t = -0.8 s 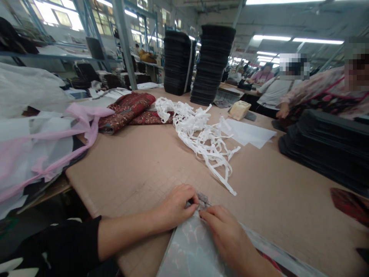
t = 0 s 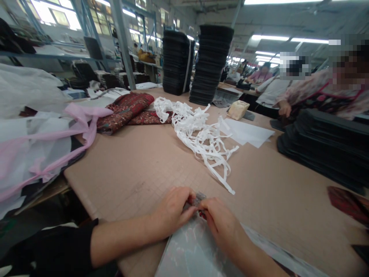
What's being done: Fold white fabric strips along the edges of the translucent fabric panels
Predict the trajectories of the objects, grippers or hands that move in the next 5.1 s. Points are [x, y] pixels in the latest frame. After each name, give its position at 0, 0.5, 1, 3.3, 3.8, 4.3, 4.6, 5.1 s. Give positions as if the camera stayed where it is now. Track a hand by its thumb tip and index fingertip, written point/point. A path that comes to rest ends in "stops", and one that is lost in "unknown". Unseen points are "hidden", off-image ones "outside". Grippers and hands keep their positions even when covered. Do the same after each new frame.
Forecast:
translucent fabric panel: [202, 255] [210, 256] [210, 255] outside outside outside outside outside
white fabric strip: hidden hidden hidden [249, 236] [256, 239] [282, 259] [257, 241] [260, 242]
left hand: [194, 206]/[194, 204] [194, 219]/[196, 215] [194, 222]/[199, 213] unknown
right hand: [207, 210]/[199, 213] [202, 203]/[199, 211] [202, 203]/[199, 205] outside outside outside outside outside

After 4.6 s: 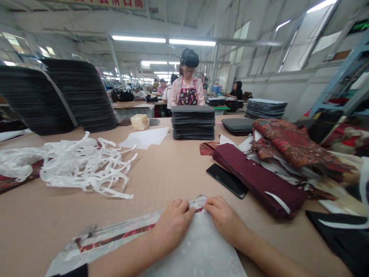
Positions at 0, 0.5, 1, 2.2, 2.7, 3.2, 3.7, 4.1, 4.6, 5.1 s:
translucent fabric panel: [173, 258] [189, 253] [186, 255] [152, 276] hidden hidden hidden hidden hidden hidden
translucent fabric panel: hidden hidden hidden hidden [151, 248] [119, 252] [128, 245] [115, 246] [118, 242] [82, 249]
left hand: [190, 218]/[194, 214] [200, 216]/[204, 209] [199, 216]/[203, 210] [141, 244]/[145, 242] unknown
right hand: [210, 209]/[202, 212] [209, 205]/[205, 208] [207, 202]/[204, 201] [190, 216]/[182, 209] [194, 238]/[196, 231] [146, 242]/[132, 247] [88, 265]/[79, 273] [71, 264]/[70, 266] [93, 249]/[78, 248] [117, 177]/[116, 178]

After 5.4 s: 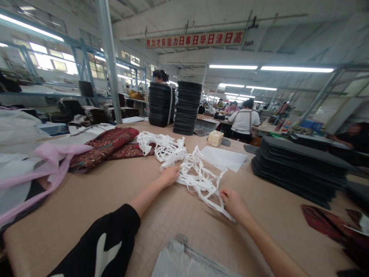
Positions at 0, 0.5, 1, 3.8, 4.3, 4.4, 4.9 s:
translucent fabric panel: [193, 267] [193, 267] [193, 267] outside outside outside outside
white fabric strip: hidden hidden [324, 220] outside outside outside outside
left hand: [183, 173]/[182, 167] [180, 178]/[184, 170] [181, 175]/[184, 168] [173, 259]/[176, 260] [172, 276]/[183, 268] outside/[190, 268] outside
right hand: [220, 194]/[219, 200] [208, 177]/[207, 170] [309, 181]/[302, 191] unknown

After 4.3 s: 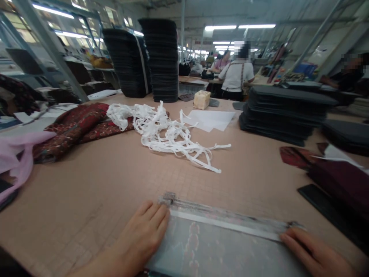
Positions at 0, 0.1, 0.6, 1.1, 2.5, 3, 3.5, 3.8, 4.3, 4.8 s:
translucent fabric panel: [219, 248] [218, 250] [222, 252] [230, 253] [218, 237] [212, 241] [221, 231] [244, 249] [248, 251] [224, 237]
white fabric strip: [225, 225] [225, 226] [228, 226] [205, 221] [216, 219] [217, 222] [230, 223] [288, 244] [220, 212] [227, 218]
left hand: [162, 222]/[172, 215] [161, 224]/[179, 214] [179, 229]/[197, 220] [224, 239]/[229, 237] unknown
right hand: [284, 237]/[285, 240] [283, 238]/[285, 246] [286, 235]/[288, 248] [285, 236]/[288, 245] [295, 257]/[279, 243] [304, 264]/[277, 236] [323, 261]/[317, 264] outside [321, 254]/[303, 246] [319, 261]/[298, 240]

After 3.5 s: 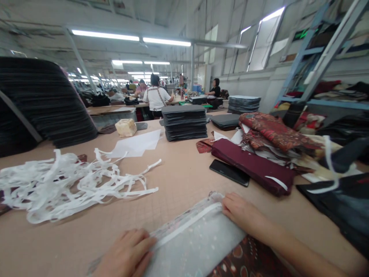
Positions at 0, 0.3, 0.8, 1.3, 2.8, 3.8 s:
translucent fabric panel: [184, 242] [203, 241] [209, 239] [186, 247] outside outside
white fabric strip: [176, 232] [207, 214] [161, 231] [168, 231] hidden hidden
right hand: [226, 207]/[225, 212] [232, 216]/[230, 220] [223, 204]/[216, 206] [224, 210]/[214, 205] outside outside

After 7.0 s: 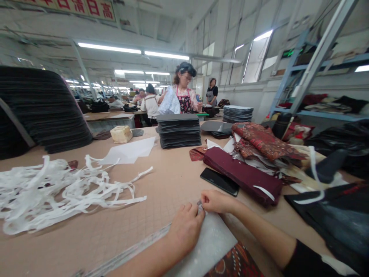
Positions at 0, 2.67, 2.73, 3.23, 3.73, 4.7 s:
tangled pile of white strips: [58, 192] [58, 192] [58, 192] [58, 196] [58, 193] [74, 192]
left hand: [199, 219]/[203, 216] outside/[106, 264] [81, 242]/[96, 230] [79, 217]/[88, 205] [84, 214]/[90, 203] [88, 215]/[96, 205]
right hand: [206, 205]/[205, 205] [98, 259]/[87, 263] [101, 231]/[96, 235] [122, 198]/[122, 201] [138, 165]/[140, 167] [122, 171]/[125, 174]

